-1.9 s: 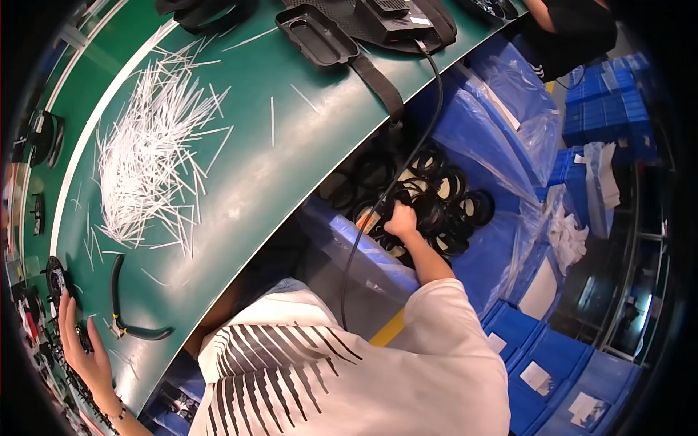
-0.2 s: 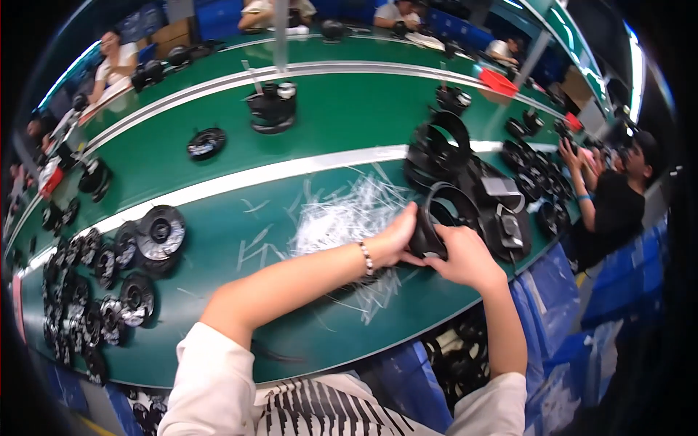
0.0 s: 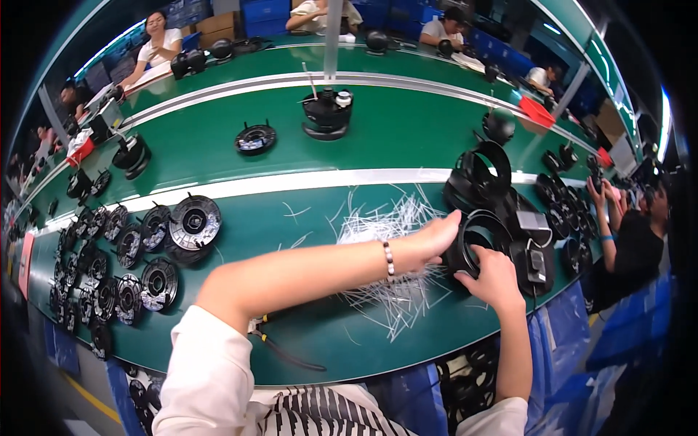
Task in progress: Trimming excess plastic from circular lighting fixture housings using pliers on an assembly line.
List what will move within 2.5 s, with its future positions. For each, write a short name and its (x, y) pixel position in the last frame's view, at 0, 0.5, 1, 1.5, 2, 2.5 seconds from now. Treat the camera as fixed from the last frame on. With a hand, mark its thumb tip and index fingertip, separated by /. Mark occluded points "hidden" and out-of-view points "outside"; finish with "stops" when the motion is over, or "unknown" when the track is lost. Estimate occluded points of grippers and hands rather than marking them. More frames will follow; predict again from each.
pliers with black and yellow handles: (260, 330) (260, 330) (291, 228) (349, 84) (359, 90) (390, 65)
black plastic ring housing: (474, 242) (410, 239) stops
black plastic ring housing: (484, 240) (448, 266) stops
black plastic ring housing: (489, 234) (452, 235) hidden hidden hidden hidden
left hand: (453, 209)/(449, 226) (288, 105)/(294, 109) (277, 92)/(281, 91) (336, 111)/(332, 113) (346, 110)/(340, 111) (342, 141)/(337, 147)
right hand: (460, 278)/(473, 249) (308, 371)/(290, 307) (352, 210)/(348, 196) (375, 75)/(364, 69) (386, 83)/(371, 73) (421, 59)/(407, 50)

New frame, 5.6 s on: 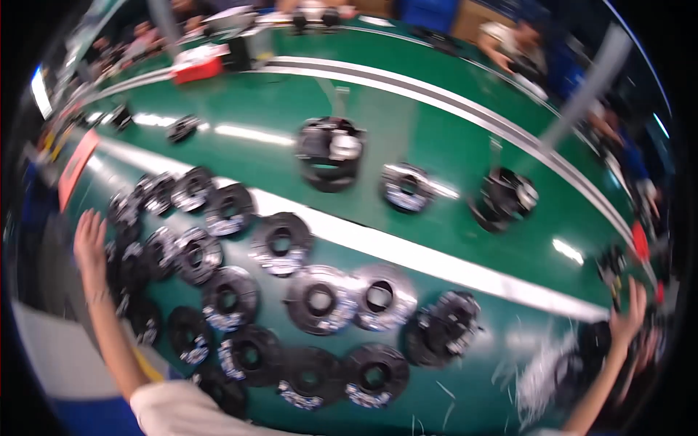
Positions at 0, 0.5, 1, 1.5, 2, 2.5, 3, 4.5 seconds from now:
pliers with black and yellow handles: (617, 296) (588, 242) (531, 238) (524, 231) (580, 233) (605, 248) (596, 248) (501, 179)
black disc with circuit board: (406, 187) (406, 187) (406, 187) (406, 187) (406, 187) (486, 224) (517, 322) (507, 346)
left hand: (70, 227)/(72, 215) (240, 68)/(261, 39) (496, 183)/(495, 180) (516, 202)/(509, 197) (574, 241)/(557, 242) (461, 213)/(452, 189) (496, 296)/(491, 279) (466, 172)/(466, 170)
right hand: (616, 296)/(628, 274) (600, 258)/(610, 232) (533, 270)/(543, 243) (528, 259)/(541, 239) (578, 257)/(585, 244) (600, 275)/(609, 256) (591, 278)/(598, 252) (521, 196)/(517, 166)

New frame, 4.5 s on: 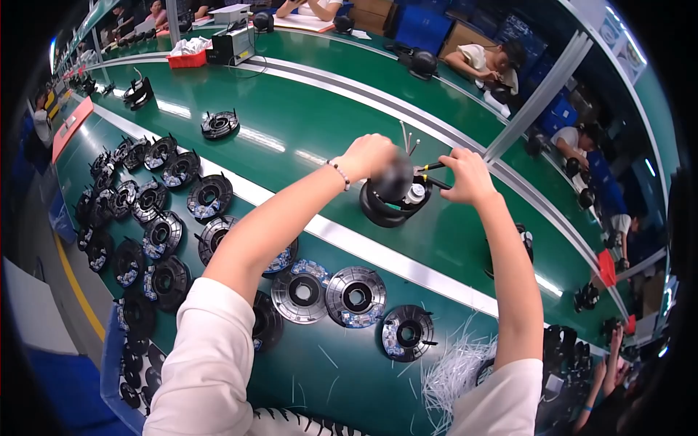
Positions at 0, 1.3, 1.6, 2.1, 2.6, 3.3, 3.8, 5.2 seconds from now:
pliers with black and yellow handles: (428, 174) hidden (350, 416) (328, 381) stops
black plastic ring housing: (498, 379) (498, 379) (498, 379) (498, 379) (498, 379) (419, 396) (378, 388) (402, 322)
black disc with circuit board: (407, 332) (407, 332) (407, 332) (407, 332) (407, 332) (403, 325) (369, 300) (387, 311)
left hand: (387, 163)/(389, 162) (482, 325)/(509, 302) (397, 347)/(422, 329) (330, 397)/(345, 391) (339, 422)/(350, 423) (407, 312)/(425, 293) (362, 306)/(358, 288) (363, 265)/(407, 277)

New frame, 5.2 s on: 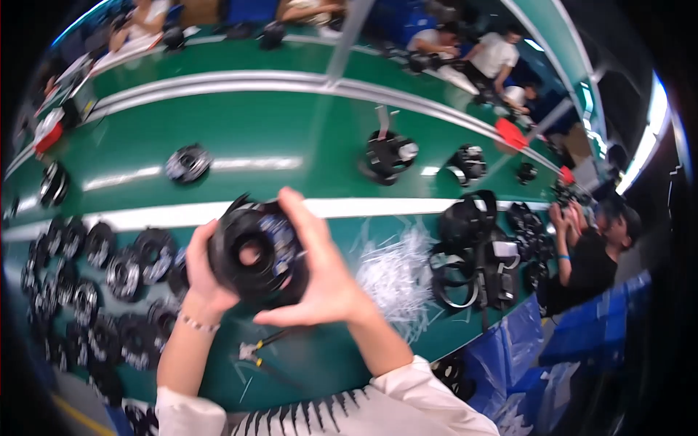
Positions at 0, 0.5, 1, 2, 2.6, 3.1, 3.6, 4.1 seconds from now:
black plastic ring housing: (265, 253) (246, 263) (262, 274) (287, 301) (345, 320) (322, 310) (322, 280) (363, 303)
black disc with circuit board: (253, 251) (243, 263) (262, 275) (288, 297) (316, 296) (335, 294) (319, 278) hidden
left hand: (210, 220)/(252, 211) (200, 221)/(252, 212) (201, 226)/(255, 223) (269, 319)/(297, 241) (328, 373)/(322, 308) (318, 340)/(299, 276) (285, 278)/(284, 249) (336, 336)/(329, 299)
right hand: (264, 314)/(285, 196) (256, 311)/(270, 203) (262, 318)/(268, 213) (336, 237)/(309, 223) (356, 240)/(308, 273) (359, 262)/(316, 251) (355, 246)/(332, 247) (438, 300)/(385, 290)

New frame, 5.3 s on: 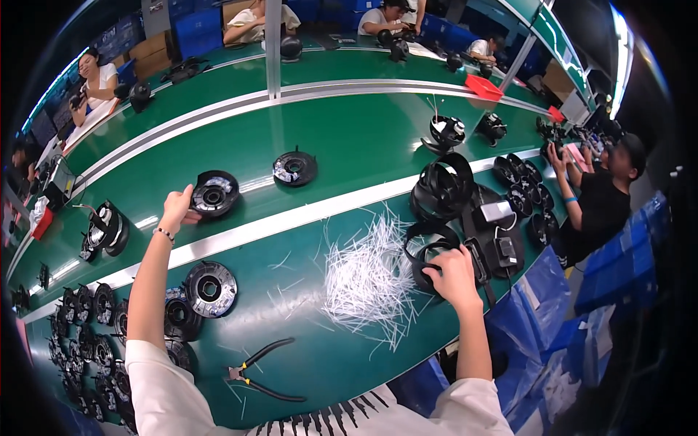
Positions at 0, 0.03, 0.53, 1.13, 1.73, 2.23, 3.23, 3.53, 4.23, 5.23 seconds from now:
black plastic ring housing: (215, 194) (215, 194) (232, 187) stops
black plastic ring housing: (438, 266) (438, 267) (339, 267) (311, 307) (293, 332) (283, 312) (241, 277) (232, 294) (234, 300) (229, 301)
black disc with circuit board: (215, 195) (214, 195) (233, 187) stops
black disc with circuit board: (294, 168) (294, 168) (312, 169) (254, 211) (204, 316) (202, 294) (229, 282) (229, 297) stops
left hand: (192, 181)/(196, 199) (192, 182)/(194, 200) (299, 155)/(283, 147) (241, 216)/(240, 197) (192, 334)/(182, 306) (190, 314)/(180, 286) (210, 291)/(228, 271) (175, 275)/(218, 267) (179, 285)/(212, 271) (165, 284)/(216, 268)
right hand: (429, 271)/(433, 267) (430, 272)/(434, 269) (328, 304)/(332, 297) (301, 346)/(306, 339) (299, 370)/(280, 310) (288, 355)/(283, 269) (226, 326)/(248, 232) (229, 337)/(227, 246) (223, 346)/(219, 259) (214, 349)/(212, 261)

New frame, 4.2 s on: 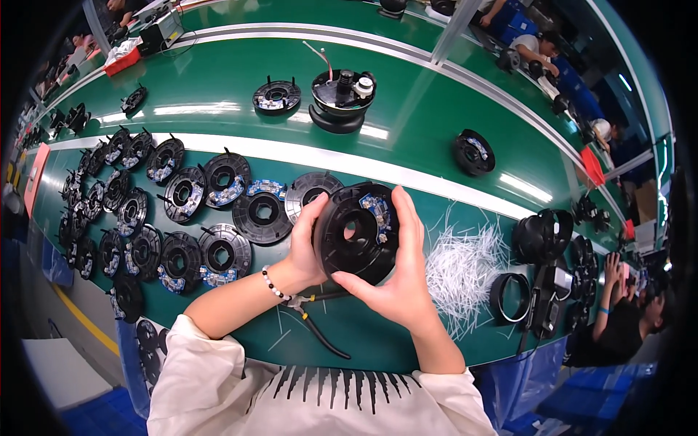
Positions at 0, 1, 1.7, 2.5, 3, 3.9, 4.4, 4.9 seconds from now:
pliers with black and yellow handles: (306, 307) (306, 307) (306, 307) (306, 307) (325, 306) (470, 151) (471, 140) (545, 175)
black plastic ring housing: (358, 232) (347, 228) (327, 219) (280, 116) (276, 106) stops
black disc with circuit board: (353, 231) (346, 228) (327, 222) (280, 118) (277, 107) stops
left hand: (316, 189)/(363, 194) (306, 180)/(370, 193) (299, 180)/(335, 190) (254, 97)/(272, 103) (273, 61)/(264, 47) (449, 119)/(453, 118) (465, 116)/(460, 114) (489, 160)/(478, 155)
right hand: (338, 278)/(399, 191) (322, 275)/(391, 190) (313, 280)/(349, 217) (326, 344)/(325, 279) (358, 329)/(344, 293) (465, 178)/(483, 169) (466, 165)/(481, 158) (533, 204)/(550, 186)

